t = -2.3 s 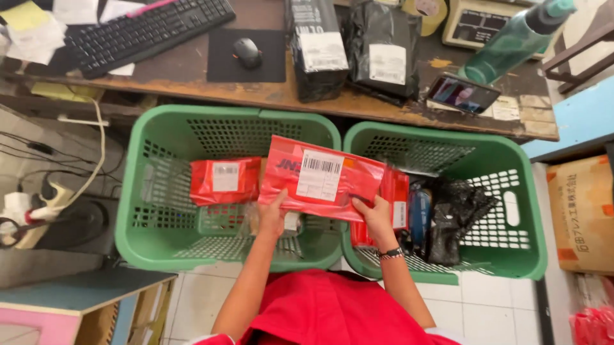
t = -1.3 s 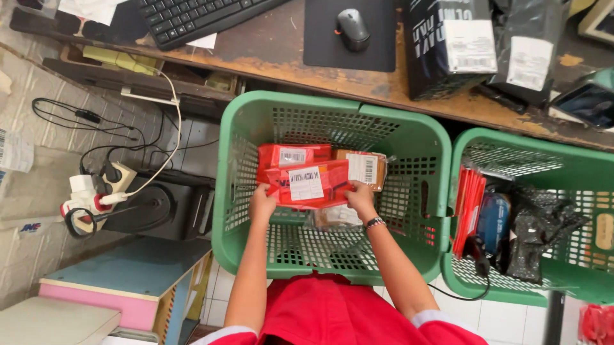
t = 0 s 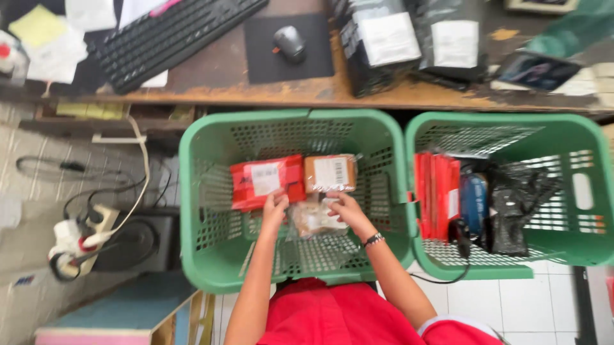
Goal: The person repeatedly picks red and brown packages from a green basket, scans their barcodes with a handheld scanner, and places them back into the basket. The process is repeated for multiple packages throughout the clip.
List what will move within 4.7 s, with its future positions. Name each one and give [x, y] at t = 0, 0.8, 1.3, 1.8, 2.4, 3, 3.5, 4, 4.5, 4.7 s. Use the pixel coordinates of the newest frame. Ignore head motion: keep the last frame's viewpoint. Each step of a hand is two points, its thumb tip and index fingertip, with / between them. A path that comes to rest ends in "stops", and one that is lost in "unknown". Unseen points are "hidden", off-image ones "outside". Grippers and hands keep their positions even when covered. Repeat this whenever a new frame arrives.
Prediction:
red JNE mailer with white label: hidden [471, 205] [473, 200] [457, 197] [467, 193] [457, 195] [457, 187] [464, 183] [478, 182] [474, 183]
black handheld barcode scanner: [461, 236] hidden hidden hidden hidden [459, 245] [459, 235] [533, 233] [530, 241] [531, 243]
left hand: [285, 199]/[282, 191] [442, 211]/[440, 199] [464, 232]/[460, 221] [462, 202]/[446, 196] [457, 195]/[449, 181] [442, 200]/[435, 196] [441, 204]/[436, 193] [448, 203]/[445, 191] [457, 205]/[456, 191] [454, 205]/[454, 192]
right hand: [331, 204]/[328, 196] [473, 226]/[471, 219] [460, 220]/[459, 217] [458, 227]/[465, 219] [472, 217]/[470, 208] [471, 235]/[498, 217] [467, 237]/[483, 229] [548, 260]/[592, 227] [549, 275]/[604, 237] [551, 277]/[610, 241]

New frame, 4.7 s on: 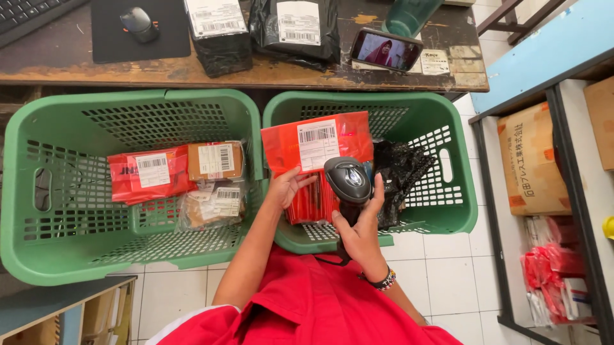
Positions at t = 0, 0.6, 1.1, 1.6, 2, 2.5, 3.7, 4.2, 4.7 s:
red JNE mailer with white label: [318, 144] [313, 141] [307, 148] [305, 149] [259, 147] [176, 159] [150, 170] [152, 161] [145, 163]
black handheld barcode scanner: [349, 192] [366, 181] [343, 204] stops
left hand: [299, 166]/[303, 154] [296, 164]/[297, 153] [290, 172]/[291, 160] [279, 171]/[284, 158] [225, 169]/[226, 160] [133, 185]/[135, 177] [120, 190]/[123, 179] [137, 178]/[127, 165] [150, 172]/[141, 160]
right hand: [336, 213]/[381, 176] [353, 199]/[392, 171] [334, 200]/[342, 191] [378, 151]/[348, 147] [307, 155]/[304, 150] [230, 162]/[228, 158] [189, 170]/[192, 168] [184, 167]/[193, 156] [176, 169]/[183, 161]

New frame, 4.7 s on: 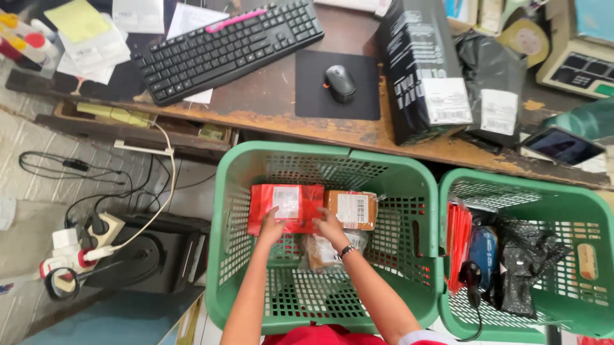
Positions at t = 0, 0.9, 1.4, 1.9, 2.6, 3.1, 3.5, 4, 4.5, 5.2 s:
red JNE mailer with white label: [286, 208] [298, 218] stops
red JNE mailer with white label: hidden [489, 258] [475, 253] [483, 248] [480, 246] [475, 248] [487, 258] [491, 268] [485, 262] [483, 242]
black handheld barcode scanner: [471, 281] [471, 281] [471, 281] [471, 281] [471, 281] [471, 281] [471, 281] [471, 281] [469, 294] [486, 278]
left hand: [288, 217]/[278, 201] [432, 263]/[434, 246] [462, 267]/[451, 246] [466, 261]/[453, 245] [475, 252]/[458, 242] [451, 245]/[446, 234] [457, 245]/[452, 232] [466, 256]/[459, 247] [443, 252]/[444, 240] [441, 239]/[442, 229]
right hand: [315, 220]/[317, 209] [461, 264]/[458, 251] [447, 265]/[453, 256] [463, 249]/[468, 241] [462, 262]/[477, 243] [471, 267]/[468, 257] [519, 271]/[513, 262] [520, 272]/[515, 265] [498, 285]/[495, 278] [485, 290]/[481, 282]

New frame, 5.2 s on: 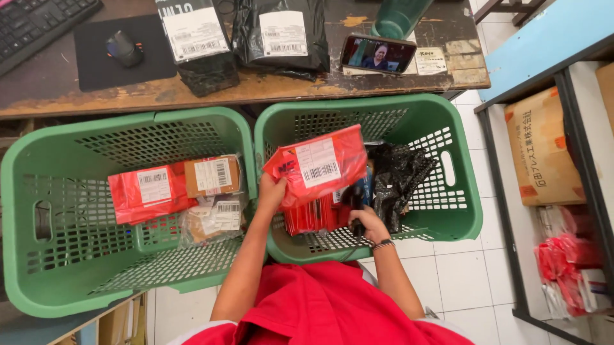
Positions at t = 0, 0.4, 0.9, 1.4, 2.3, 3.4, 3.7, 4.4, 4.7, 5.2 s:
red JNE mailer with white label: [317, 167] [314, 155] [309, 147] [308, 144] [301, 144] [269, 156] [220, 170] [160, 186] [156, 190] [153, 190]
black handheld barcode scanner: [358, 203] [384, 195] [353, 198] [348, 201] [361, 182] [354, 192] stops
left hand: [284, 177]/[285, 167] [282, 169]/[282, 157] [277, 161]/[275, 151] [276, 158]/[274, 149] [267, 161]/[261, 150] [230, 174]/[227, 161] [175, 185]/[167, 175] [96, 200]/[97, 194] [93, 200]/[93, 190] [98, 201]/[92, 186]
right hand: [349, 214]/[351, 208] [373, 213]/[376, 203] [344, 221]/[344, 212] [340, 226]/[341, 216] [348, 194]/[364, 181] [305, 160]/[304, 155] [254, 172]/[256, 170] [188, 182]/[187, 181] [180, 187]/[181, 189] [172, 191]/[170, 188]

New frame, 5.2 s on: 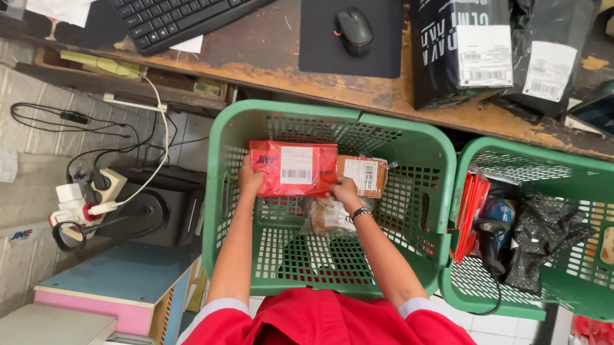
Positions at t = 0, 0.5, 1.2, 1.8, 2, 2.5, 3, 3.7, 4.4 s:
left hand: [256, 171]/[254, 155] [270, 168]/[266, 151] [279, 167]/[270, 147] [294, 170]/[288, 154] [308, 176]/[304, 159] [402, 205]/[404, 185] [503, 252]/[519, 243] [510, 253]/[514, 236] [495, 254]/[491, 236]
right hand: [330, 186]/[326, 181] [327, 183]/[325, 174] [327, 179]/[328, 171] [333, 181]/[331, 174] [350, 185]/[347, 176] [448, 199]/[446, 186] [481, 229]/[488, 221] [487, 230]/[489, 229] [495, 237]/[499, 234]

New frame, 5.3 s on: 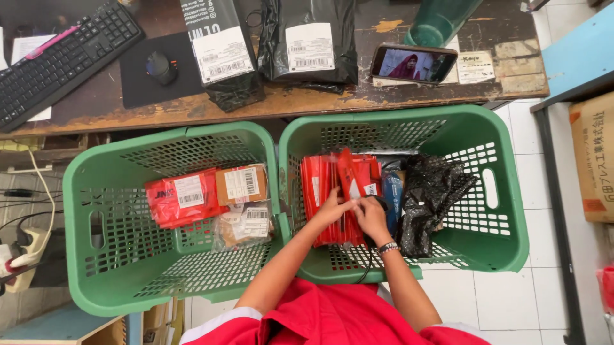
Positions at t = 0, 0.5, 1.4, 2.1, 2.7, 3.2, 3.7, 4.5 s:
red JNE mailer with white label: [352, 184] [344, 191] [373, 183] [380, 203] [354, 185] [350, 179] [342, 166] [334, 151]
red JNE mailer with white label: hidden hidden [324, 200] [339, 219] stops
black handheld barcode scanner: [378, 205] [378, 205] [378, 205] [378, 205] [378, 205] [376, 223] [414, 214] [375, 230]
left hand: [353, 202]/[341, 189] [335, 188]/[331, 185] [327, 193]/[322, 192] [350, 211]/[352, 199] [314, 190]/[316, 182] [309, 187]/[310, 177] [301, 176]/[302, 166] [295, 168]/[295, 161]
right hand: [354, 207]/[356, 204] [362, 203]/[376, 198] [411, 194]/[408, 191] [428, 189]/[415, 183] [416, 201]/[418, 193] [365, 215]/[364, 213] [394, 231]/[399, 218] [364, 258]/[367, 256]

